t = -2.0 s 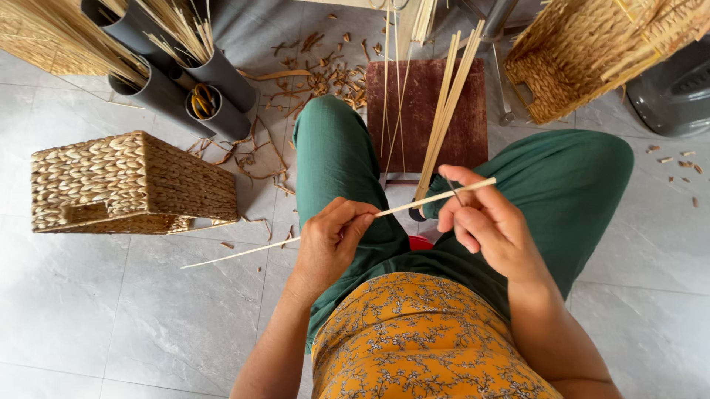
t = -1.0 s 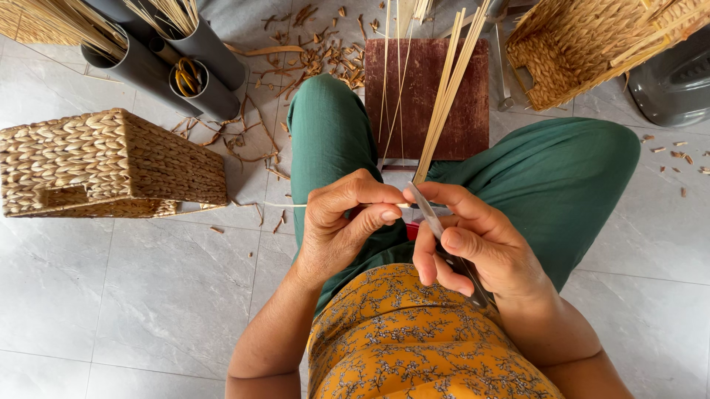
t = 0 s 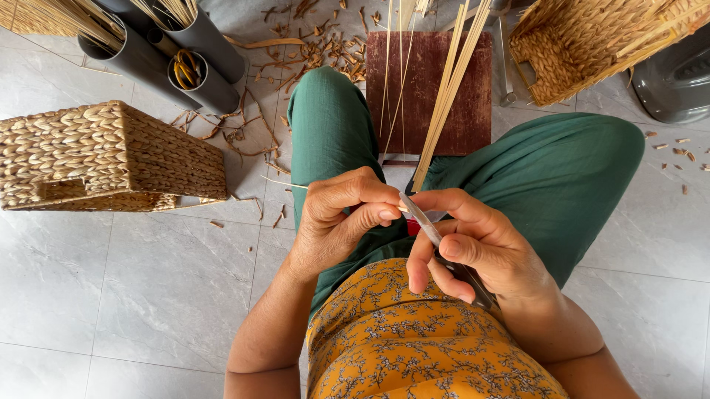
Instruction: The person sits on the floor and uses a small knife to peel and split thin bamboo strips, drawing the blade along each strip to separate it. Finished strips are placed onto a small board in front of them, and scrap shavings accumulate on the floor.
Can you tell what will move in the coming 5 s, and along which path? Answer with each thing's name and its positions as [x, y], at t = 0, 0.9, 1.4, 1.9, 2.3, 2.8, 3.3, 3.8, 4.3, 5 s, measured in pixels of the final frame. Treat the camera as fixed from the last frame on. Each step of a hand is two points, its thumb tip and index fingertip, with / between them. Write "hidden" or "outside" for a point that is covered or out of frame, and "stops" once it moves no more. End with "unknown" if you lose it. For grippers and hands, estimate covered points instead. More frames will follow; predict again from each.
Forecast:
small knife with black handle: [446, 250] [445, 253] [444, 254] [440, 255] [436, 253] [439, 239] [424, 232] [432, 229] [418, 219] [406, 193]
long flat bamboo strip: [330, 195] [322, 199] [314, 201] [310, 202] [308, 203] [305, 206] [306, 208] [303, 175] [425, 118] [432, 115]
left hand: [396, 211]/[399, 203] [398, 218]/[396, 212] [396, 222]/[397, 218] [393, 228]/[394, 224] [391, 230]/[393, 226] [388, 219]/[386, 210] [400, 215]/[397, 211] [389, 207]/[390, 199] [385, 241]/[366, 218] [386, 237]/[371, 250]
right hand: [451, 235]/[410, 202] [450, 241]/[415, 212] [448, 246]/[414, 218] [444, 246]/[410, 222] [438, 242]/[408, 224] [442, 227]/[418, 209] [426, 218]/[409, 206] [438, 224]/[424, 207] [411, 227]/[427, 201] [408, 203]/[409, 171]

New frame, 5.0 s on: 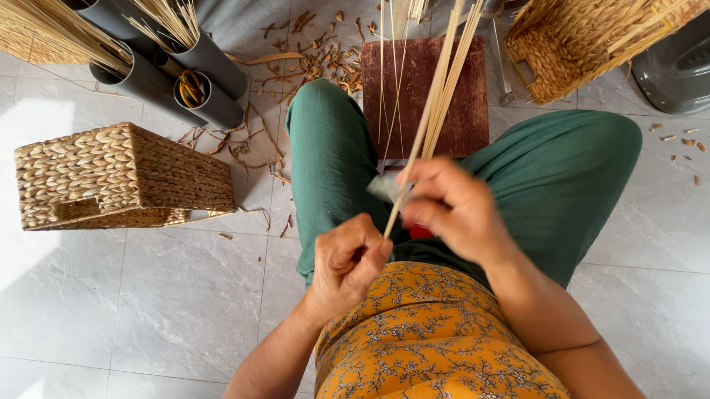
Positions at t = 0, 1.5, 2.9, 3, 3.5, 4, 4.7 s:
small knife with black handle: [405, 197] [445, 164] [453, 179] [435, 186] [424, 183] [423, 180] [452, 158]
long flat bamboo strip: [426, 120] [459, 128] [402, 136] [406, 136] [408, 143] [414, 140] [352, 130]
left hand: [387, 241]/[372, 255] [393, 250]/[390, 261] [377, 200]/[389, 207] [385, 200]/[395, 203] [390, 197]/[397, 194] [386, 190]/[396, 188] [351, 166]/[361, 167]
right hand: [407, 207]/[406, 176] [439, 174]/[429, 172] [434, 167]/[428, 164] [409, 181]/[409, 173] [402, 171]/[402, 175] [398, 170]/[400, 175] [434, 132]/[433, 137]

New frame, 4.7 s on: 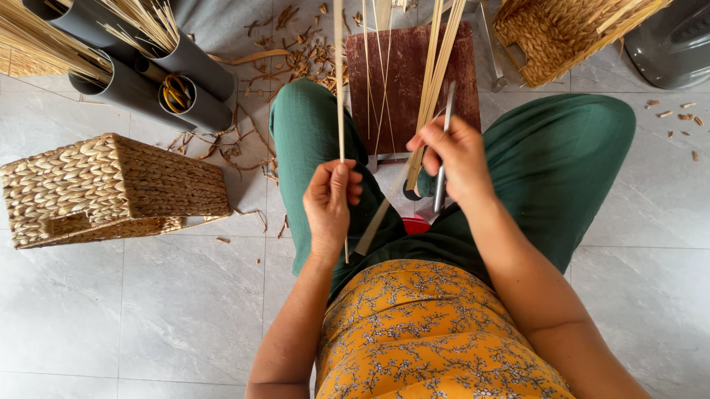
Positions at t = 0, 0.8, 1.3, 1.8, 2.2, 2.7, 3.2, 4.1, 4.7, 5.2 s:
small knife with black handle: [444, 150] [447, 136] [448, 216] [452, 220] [460, 235] [425, 246] [422, 254] [424, 261] [421, 253] [429, 235]
long flat bamboo strip: [341, 127] [307, 125] [288, 108] [291, 125] [337, 238] [333, 246] [328, 252] [331, 255] [333, 257] [342, 238]
short thin bamboo sliver: [397, 188] [395, 119] stops
left hand: [342, 164]/[353, 164] [322, 153]/[323, 145] [357, 152]/[362, 164] [406, 223]/[425, 190] [381, 205]/[389, 174] [379, 210]/[380, 187] [382, 215]/[384, 200] [386, 221]/[387, 209] [389, 226]/[387, 211] [373, 224]/[382, 202]
right hand: [424, 124]/[423, 130] [430, 94]/[416, 93] [421, 215]/[419, 219] [436, 202]/[421, 217] [468, 224]/[442, 163] [429, 226]/[394, 183] [428, 234]/[396, 194] [427, 238]/[402, 211] [421, 229]/[406, 210] [435, 213]/[414, 185]

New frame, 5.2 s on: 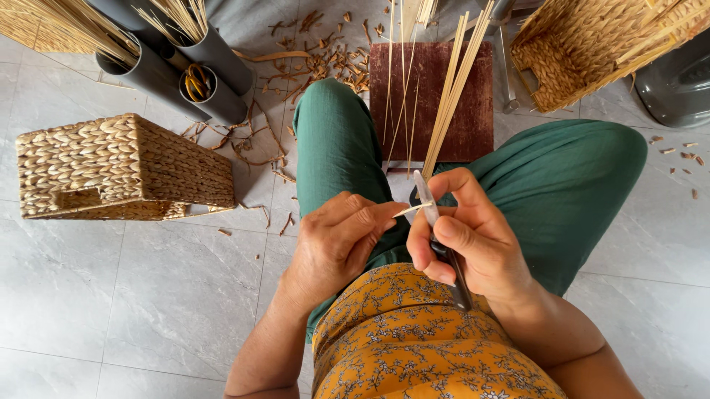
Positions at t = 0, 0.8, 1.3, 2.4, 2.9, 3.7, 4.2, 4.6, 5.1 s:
small knife with black handle: [442, 239] [384, 272] [422, 234] [457, 177] [433, 183] [468, 149] [450, 156] [442, 164] [502, 122]
long flat bamboo strip: [355, 235] [405, 155] [460, 125] [455, 145] [428, 155] [431, 175] [423, 174] [414, 176] [442, 173]
left hand: [386, 225]/[398, 203] [351, 284]/[364, 284] [374, 255]/[383, 273] [372, 292]/[377, 307] [404, 196]/[407, 210] [375, 253]/[377, 265] [379, 231]/[396, 239] [402, 197]/[411, 212] [385, 248]/[390, 262]
right hand: [450, 217]/[431, 189] [381, 284]/[390, 259] [393, 230]/[422, 200] [436, 180]/[444, 148] [412, 191]/[418, 158] [449, 149]/[455, 124] [433, 161]/[438, 136] [427, 162]/[430, 137] [481, 124]/[483, 104]

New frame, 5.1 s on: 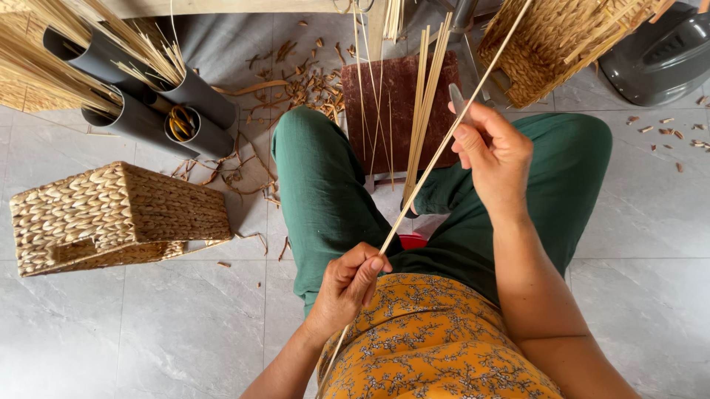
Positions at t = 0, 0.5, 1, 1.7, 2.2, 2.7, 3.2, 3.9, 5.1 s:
small knife with black handle: [473, 125] [467, 131] [510, 136] [412, 202] [446, 155] [503, 115] [503, 117] [494, 119] [410, 201]
long flat bamboo strip: [423, 181] [416, 192] [363, 195] [381, 185] [412, 172] [478, 143] [481, 128] [472, 145] [333, 194]
long thin bamboo strip: hidden hidden hidden [385, 158] [359, 173] [359, 85] [377, 47] [391, 65] [391, 65]
left hand: [378, 261]/[385, 274] [371, 273]/[378, 283] [345, 272]/[356, 282] [377, 224]/[378, 221] [357, 179]/[364, 181] [367, 44]/[368, 43] [391, 34]/[386, 35] [429, 90]/[451, 69] [361, 183]/[361, 152]
right hand: [452, 130]/[452, 111] [453, 133]/[453, 113] [514, 112]/[496, 104] [382, 177]/[382, 185] [423, 125]/[415, 134] [491, 73]/[479, 79] [490, 87]/[480, 91] [483, 91]/[472, 97] [409, 171]/[370, 142]

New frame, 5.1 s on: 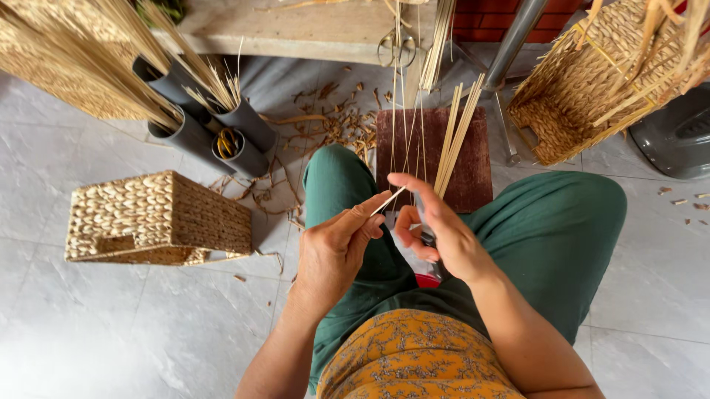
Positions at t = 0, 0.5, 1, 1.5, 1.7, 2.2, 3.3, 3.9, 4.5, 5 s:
small knife with black handle: [427, 242] [431, 264] [427, 271] [427, 276] [427, 277] [427, 277] [424, 278] [425, 276] [424, 270] [427, 262]
long flat bamboo strip: [355, 225] [343, 246] [336, 250] [338, 253] [339, 254] [338, 253] [339, 253] [339, 254] [344, 255] [349, 252]
left hand: [383, 218]/[386, 190] [387, 235]/[394, 211] [387, 224]/[384, 209] [395, 229]/[391, 219] [395, 230]/[390, 219] [394, 228]/[391, 220] [391, 230]/[387, 218] [393, 237]/[392, 224] [386, 237]/[389, 225] [386, 232]/[392, 222]
right hand: [429, 212]/[396, 181] [430, 253]/[406, 204] [427, 249]/[398, 209] [432, 253]/[405, 215] [431, 255]/[403, 216] [431, 253]/[402, 216] [427, 255]/[403, 224] [426, 253]/[407, 229] [423, 246]/[403, 217] [425, 238]/[405, 210]

